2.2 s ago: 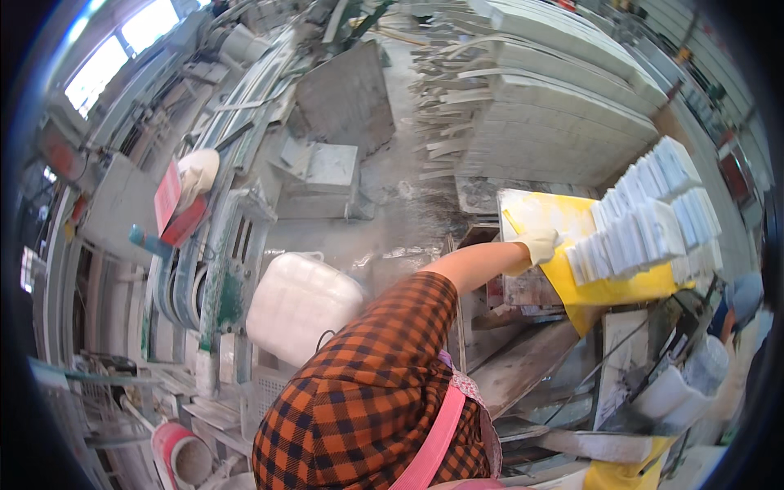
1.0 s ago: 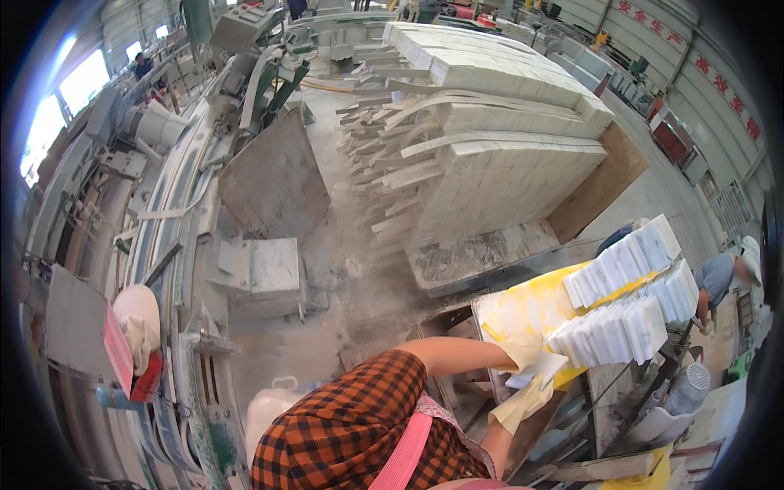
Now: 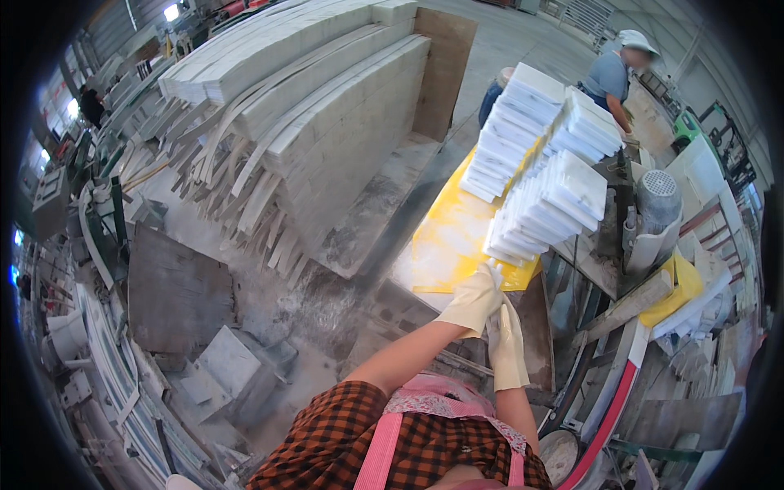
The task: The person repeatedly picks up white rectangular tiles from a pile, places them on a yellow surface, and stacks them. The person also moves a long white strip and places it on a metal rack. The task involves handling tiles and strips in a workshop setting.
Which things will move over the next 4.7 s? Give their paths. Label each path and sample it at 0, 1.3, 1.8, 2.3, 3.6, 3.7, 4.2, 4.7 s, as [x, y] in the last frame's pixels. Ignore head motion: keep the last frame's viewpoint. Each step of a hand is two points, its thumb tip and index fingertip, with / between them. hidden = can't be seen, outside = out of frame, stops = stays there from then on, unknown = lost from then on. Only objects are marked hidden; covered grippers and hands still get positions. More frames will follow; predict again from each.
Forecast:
stack of white tiles: [492, 306] [429, 253] [411, 257] [413, 254] [441, 248] [438, 248] [443, 258] [466, 273]
white rectangular tile: hidden [635, 339] [628, 342] [627, 343] [616, 385] [619, 384] [616, 382] [605, 348]
left hand: [495, 285]/[482, 274] [442, 274]/[419, 246] [421, 272]/[399, 242] [422, 273]/[402, 243] [451, 262]/[433, 244] [447, 262]/[428, 243] [452, 271]/[431, 249] [487, 283]/[455, 255]
right hand: [506, 310]/[500, 295] [621, 348]/[634, 344] [621, 331]/[636, 326] [620, 333]/[633, 326] [597, 415]/[613, 402] [604, 411]/[621, 399] [611, 386]/[625, 372] [614, 348]/[609, 340]

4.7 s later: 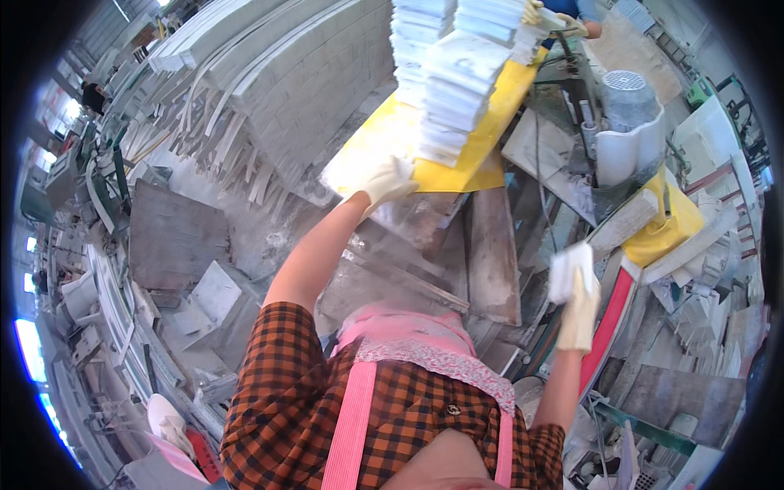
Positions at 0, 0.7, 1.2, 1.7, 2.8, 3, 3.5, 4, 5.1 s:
stack of white tiles: [399, 178] [399, 208] [409, 184] [404, 187] [404, 188] [404, 186] [401, 203] [394, 188] outside
white rectangular tile: [571, 273] [418, 196] hidden hidden hidden hidden hidden hidden hidden
left hand: [418, 185]/[392, 162] [425, 172]/[414, 179] [421, 197]/[412, 175] [403, 203]/[385, 153] [406, 217]/[384, 178] [400, 215]/[387, 179] [399, 222]/[394, 195] [256, 138]/[263, 125] [301, 16]/[300, 6]
right hand: [581, 273]/[578, 266] [405, 187]/[427, 169] [443, 195]/[445, 180] [423, 177]/[422, 163] [414, 182]/[416, 157] [405, 191]/[410, 148] [410, 222]/[396, 183] [371, 190]/[408, 163] outside

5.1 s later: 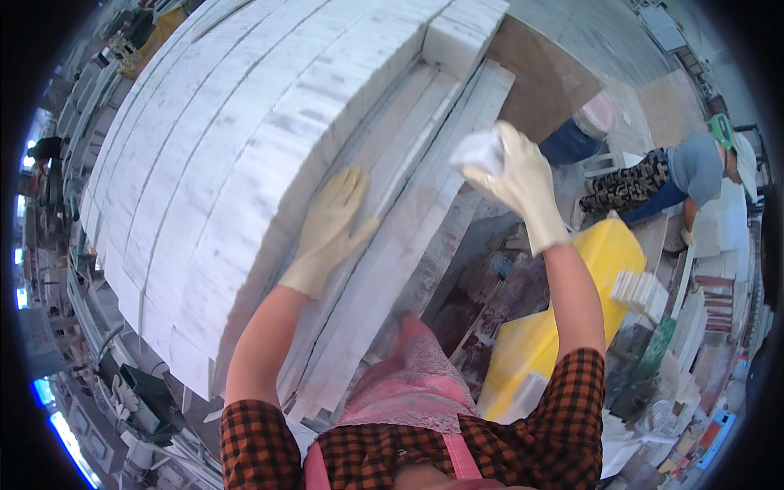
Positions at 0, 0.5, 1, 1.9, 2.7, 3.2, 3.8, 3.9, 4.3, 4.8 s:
stack of white tiles: [479, 153] [427, 60] [432, 48] [436, 63] [436, 63] [436, 63] [436, 63] [436, 63] hidden hidden
left hand: [374, 220]/[363, 176] [374, 233]/[366, 188] [368, 238]/[360, 193] [358, 244]/[353, 197] [350, 216]/[348, 175] [313, 316]/[310, 297] [273, 307]/[261, 277] [270, 301]/[258, 271] [268, 343]/[256, 315] [341, 438]/[341, 432]
right hand: [467, 170]/[496, 138] [421, 75]/[436, 50] [417, 65]/[432, 22] [483, 68]/[473, 67] [480, 204]/[466, 192] [428, 363]/[440, 350] [409, 420]/[423, 414] [412, 426]/[418, 415] [417, 437]/[414, 425] [420, 434]/[412, 425]

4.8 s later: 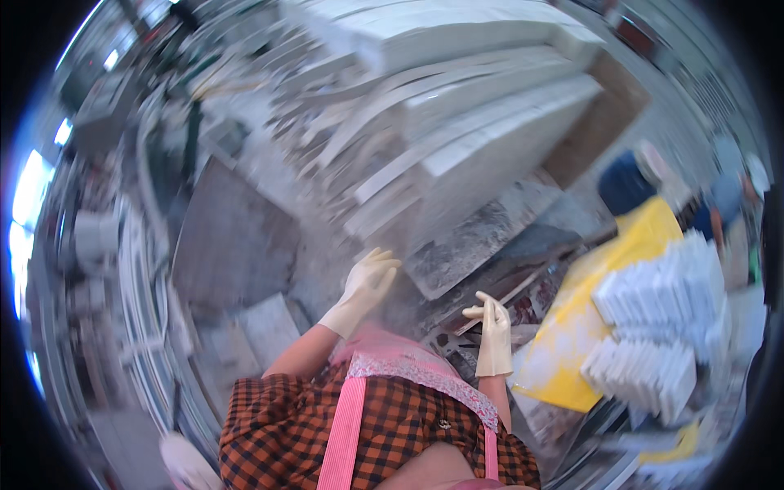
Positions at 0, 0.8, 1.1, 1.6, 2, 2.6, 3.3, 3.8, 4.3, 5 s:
long white strip with green stain: hidden [148, 166] [148, 166] [137, 170] [146, 158] [121, 103] [153, 93] [201, 63] [233, 55] [301, 40]
left hand: [392, 266]/[396, 259] [246, 184]/[251, 176] [160, 167]/[149, 157] [135, 231]/[125, 237] [146, 211]/[135, 215] [103, 123]/[83, 138] [119, 126]/[105, 126] [162, 65]/[155, 59] [193, 52]/[193, 46] [264, 33]/[269, 29]
right hand: [491, 300]/[479, 296] [265, 130]/[264, 136] [219, 81]/[214, 90] [222, 67]/[214, 74] [224, 85]/[220, 92] [189, 71]/[180, 96] [190, 46]/[176, 54] [237, 28]/[223, 32] [279, 19]/[268, 20] [347, 27]/[350, 29]

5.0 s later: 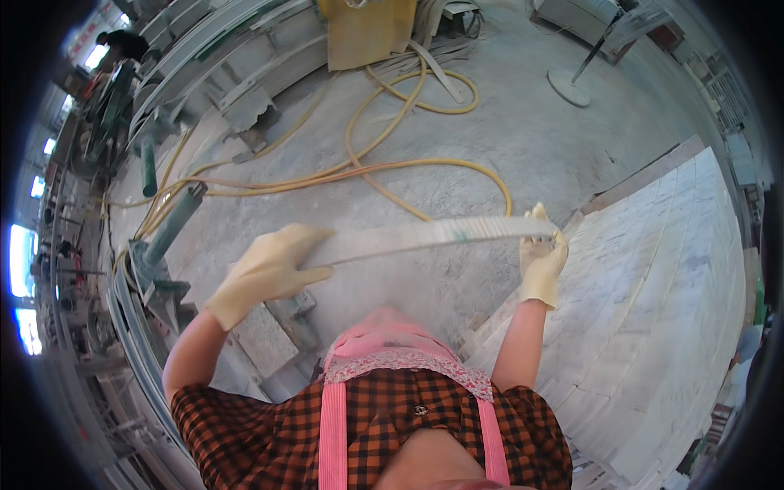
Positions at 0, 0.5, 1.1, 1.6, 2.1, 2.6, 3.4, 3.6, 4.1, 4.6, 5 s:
long white strip with green stain: [429, 234] [421, 161] [404, 75] outside hidden hidden hidden hidden hidden hidden hidden
left hand: [324, 272]/[326, 230] [324, 191]/[311, 180] [322, 125]/[306, 127] [398, 16]/[385, 22] [385, 41]/[384, 42] [245, 104]/[248, 111] [224, 15]/[218, 14] stops
right hand: [558, 229]/[548, 213] [516, 165]/[510, 164] [477, 66]/[474, 68] outside [473, 83]/[475, 92] [378, 55]/[380, 60] outside outside outside outside outside

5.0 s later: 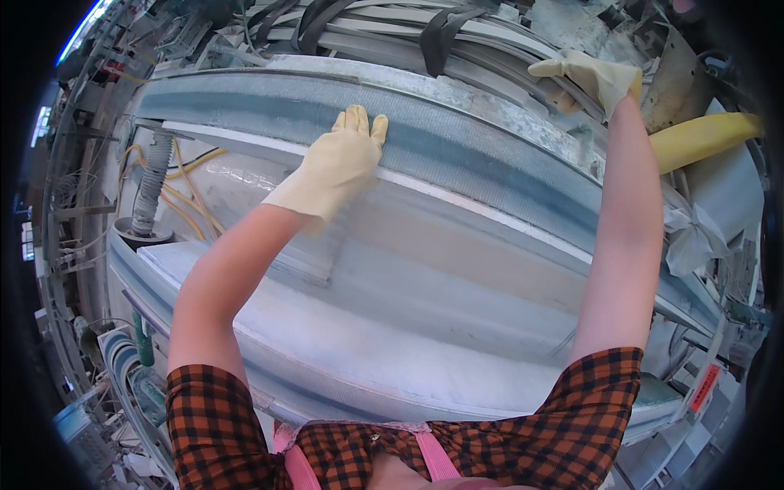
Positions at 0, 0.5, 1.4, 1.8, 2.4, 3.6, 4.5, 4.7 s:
bunch of long white strips: [496, 31] [580, 54] [488, 481] outside outside hidden [198, 420] [221, 429]
left hand: [362, 157]/[376, 117] [370, 157]/[379, 110] [496, 388]/[513, 339] [449, 417]/[490, 417] [370, 462]/[411, 464] unknown
right hand: [540, 67]/[544, 75] [663, 132]/[664, 133] [533, 468]/[542, 448] outside outside [454, 456]/[457, 453] [557, 137]/[565, 111] [568, 130]/[569, 115]

